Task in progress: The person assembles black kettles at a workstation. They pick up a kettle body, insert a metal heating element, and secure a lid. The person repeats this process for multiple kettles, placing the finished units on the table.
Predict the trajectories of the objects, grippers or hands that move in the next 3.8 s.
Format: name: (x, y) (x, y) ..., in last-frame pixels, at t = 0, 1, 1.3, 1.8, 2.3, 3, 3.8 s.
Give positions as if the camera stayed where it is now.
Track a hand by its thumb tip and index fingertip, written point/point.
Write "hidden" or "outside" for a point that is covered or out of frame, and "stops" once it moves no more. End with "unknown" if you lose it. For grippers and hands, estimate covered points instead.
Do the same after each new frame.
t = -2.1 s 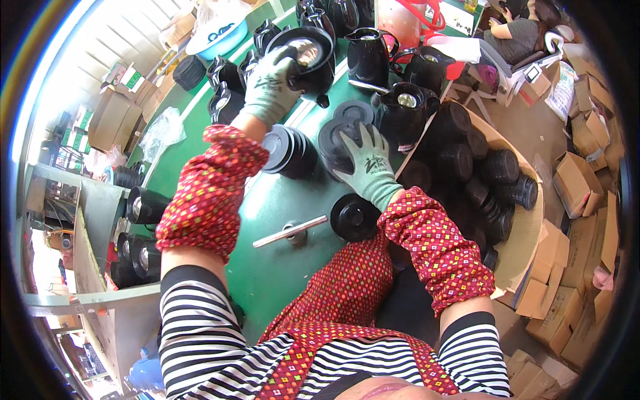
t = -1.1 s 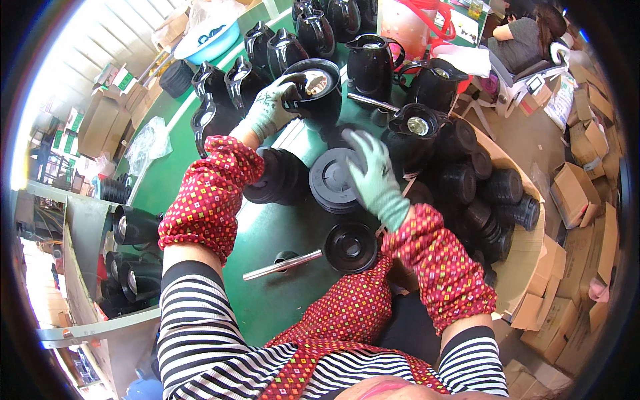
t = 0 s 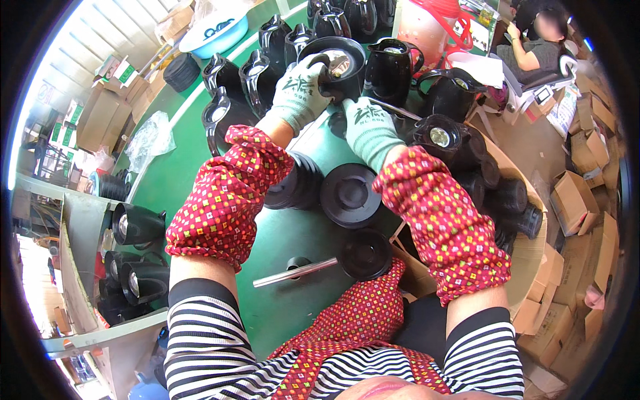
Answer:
black kettle body with silver liner: (335, 72) (368, 103) stops
black kettle body with silver liner: (138, 224) (138, 224) (138, 224) (148, 216) (229, 316) (412, 378) (256, 322)
round black kettle base lid: (364, 254) (364, 254) (364, 254) (364, 254) (364, 254) (364, 254) (379, 232)
short stack of round black base lids: (345, 125) (362, 183) hidden hidden hidden hidden hidden
left hand: (334, 91)/(325, 73) (345, 131)/(338, 86) (184, 187)/(161, 162) (147, 211)/(149, 201) (208, 305)/(211, 297) (364, 386)/(358, 322) (305, 330)/(298, 295)
right hand: (343, 122)/(346, 109) (380, 165)/(384, 153) (398, 180)/(404, 161) (421, 266)/(424, 247) (324, 310)/(335, 240) (453, 352)/(435, 328) (394, 224)/(401, 214)

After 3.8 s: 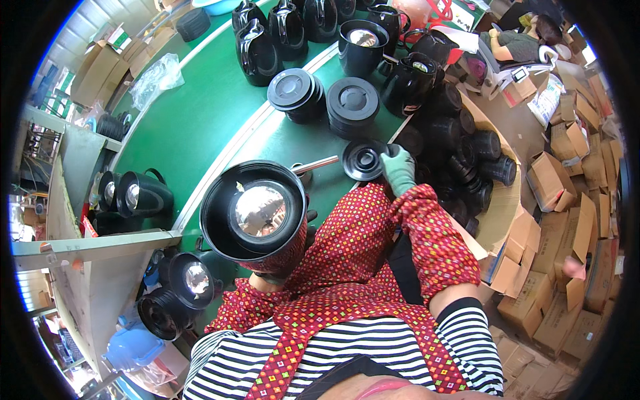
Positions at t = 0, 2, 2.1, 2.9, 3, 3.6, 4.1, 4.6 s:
black kettle body with silver liner: (257, 216) (397, 251) (399, 250) (406, 269) (405, 265) (414, 268) (410, 265) (398, 266)
round black kettle base lid: (364, 160) (458, 259) (459, 259) (452, 290) (453, 285) (466, 281) (460, 269) (430, 268)
left hand: (305, 228)/(297, 194) (354, 247)/(351, 214) (354, 246)/(350, 211) (382, 247)/(391, 225) (378, 249)/(390, 227) (363, 252)/(366, 224) (352, 245)/(349, 210) (357, 240)/(365, 215)
right hand: (377, 152)/(383, 147) (456, 275)/(458, 212) (460, 270)/(458, 210) (423, 321)/(452, 274) (422, 316)/(451, 266) (438, 301)/(470, 239) (474, 274)/(456, 227) (454, 247)/(431, 226)

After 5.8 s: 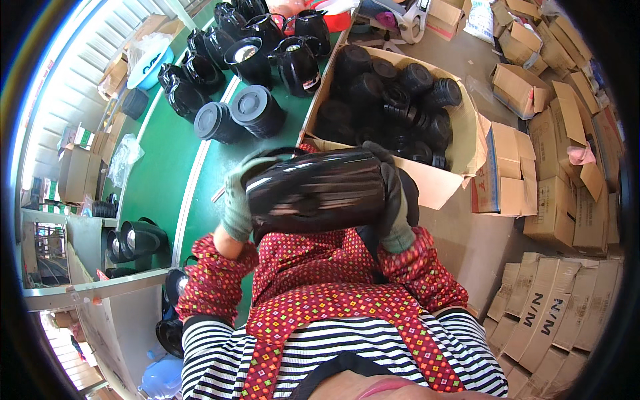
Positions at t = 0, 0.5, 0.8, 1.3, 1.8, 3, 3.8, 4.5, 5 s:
black kettle body with silver liner: (317, 191) (285, 209) (300, 209) (293, 209) (290, 219) (361, 203) (351, 163) (349, 221) (357, 217)
round black kettle base lid: (384, 190) hidden hidden hidden hidden (373, 161) (351, 166) (343, 212) hidden
metal T-handle wrench: (219, 193) (219, 193) (219, 193) (219, 193) (219, 193) (236, 177) (322, 137) (361, 155) hidden
left hand: (285, 189)/(285, 165) (281, 198)/(283, 144) (286, 250)/(301, 193) (297, 249)/(303, 193) (305, 224)/(297, 198) (264, 206)/(254, 176) (301, 165)/(304, 138) (335, 167)/(348, 167) (396, 194)/(404, 162)
right hand: (391, 170)/(367, 150) (320, 231)/(304, 175) (336, 238)/(310, 200) (336, 231)/(306, 194) (301, 204)/(287, 185) (374, 166)/(379, 156) (334, 142)/(322, 122) (325, 168)/(317, 159) (332, 162)/(311, 161)

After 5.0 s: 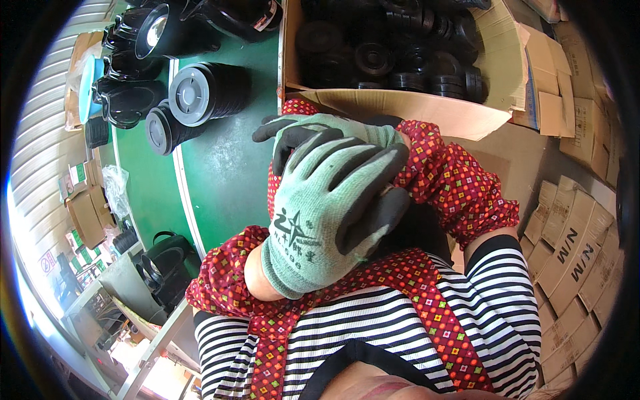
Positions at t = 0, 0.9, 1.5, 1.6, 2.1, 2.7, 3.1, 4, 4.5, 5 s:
black kettle body with silver liner: (344, 225) (355, 240) (331, 235) (331, 235) (323, 214) (317, 196) (357, 212) (342, 224) (204, 208) (131, 151)
round black kettle base lid: hidden hidden (331, 210) (331, 210) (322, 199) (311, 187) (347, 194) (327, 194) hidden hidden
metal T-handle wrench: hidden hidden (320, 185) (329, 185) (332, 169) (319, 175) (324, 186) (244, 147) (234, 155) (221, 165)
left hand: (386, 211)/(394, 161) (332, 191)/(305, 110) (314, 164)/(319, 128) (320, 186)/(325, 155) (344, 230)/(362, 194) (397, 280)/(417, 237) (301, 286)/(306, 257) (232, 174)/(239, 171) (238, 258)/(207, 222) (136, 163)/(138, 158)
right hand: (298, 151)/(274, 151) (331, 159)/(322, 138) (350, 194)/(342, 158) (335, 157)/(321, 130) (277, 172)/(252, 173) (319, 187)/(299, 170) (333, 158)/(333, 140) (343, 202)/(342, 161) (223, 179)/(214, 139) (258, 187)/(238, 173)

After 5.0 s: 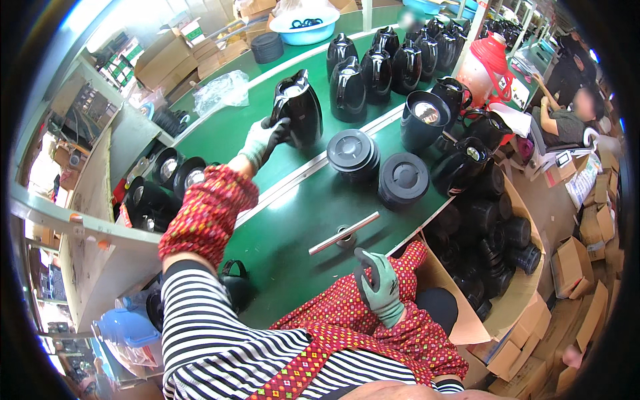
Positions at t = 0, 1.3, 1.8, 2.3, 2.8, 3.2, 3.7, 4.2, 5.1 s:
black kettle body with silver liner: (298, 112) (321, 100) stops
black kettle body with silver liner: (236, 289) (244, 296) (384, 306) (350, 282) (328, 262) (360, 293) (398, 326) (403, 335) (415, 353)
round black kettle base lid: (406, 176) (406, 176) (406, 176) (406, 176) (406, 174) (411, 304) (447, 338) (449, 352) (461, 361)
left hand: (286, 121)/(287, 120) (229, 275)/(233, 262) (325, 261)/(336, 224) (343, 278)/(347, 248) (327, 281)/(331, 249) (349, 295)/(354, 257) (367, 301)/(363, 257) (370, 310)/(370, 254) (427, 298)/(445, 266)
right hand: (360, 274)/(362, 252) (304, 311)/(316, 264) (424, 325)/(408, 295) (400, 257)/(396, 232) (395, 188)/(411, 152) (394, 328)/(424, 267) (462, 318)/(439, 292) (468, 320)/(430, 296) (426, 363)/(477, 329)

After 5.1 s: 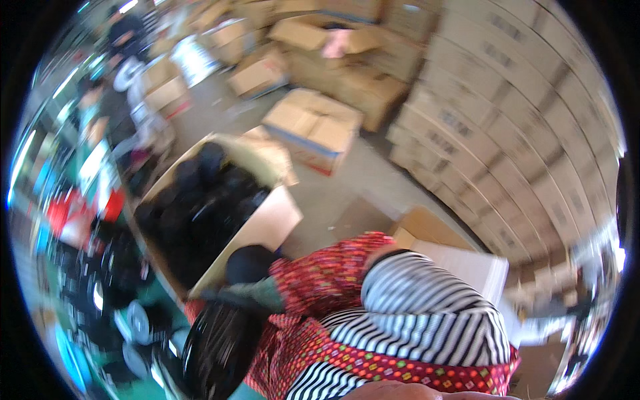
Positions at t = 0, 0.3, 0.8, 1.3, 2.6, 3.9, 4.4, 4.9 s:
black kettle body with silver liner: (222, 345) (203, 343) (220, 362) (207, 346) (193, 344) (213, 319) (239, 314) hidden
round black kettle base lid: hidden hidden hidden hidden hidden (204, 311) (232, 309) hidden
metal T-handle wrench: (184, 359) (184, 359) (184, 359) (184, 359) (184, 359) (168, 307) hidden hidden
round black kettle base lid: (213, 306) (209, 307) (211, 344) (223, 300) hidden hidden hidden hidden
left hand: (210, 308)/(182, 294) (204, 343)/(172, 331) (240, 353)/(216, 335) (185, 367)/(178, 353) (216, 355)/(188, 347) (168, 327)/(160, 308) (192, 318)/(192, 290) (218, 300)/(180, 268)
right hand: (215, 344)/(168, 310) (216, 309)/(182, 298) (272, 361)/(194, 351) (209, 294)/(193, 291) (218, 318)/(190, 301) (182, 302)/(170, 302) (207, 293)/(201, 290) (211, 310)/(199, 307)

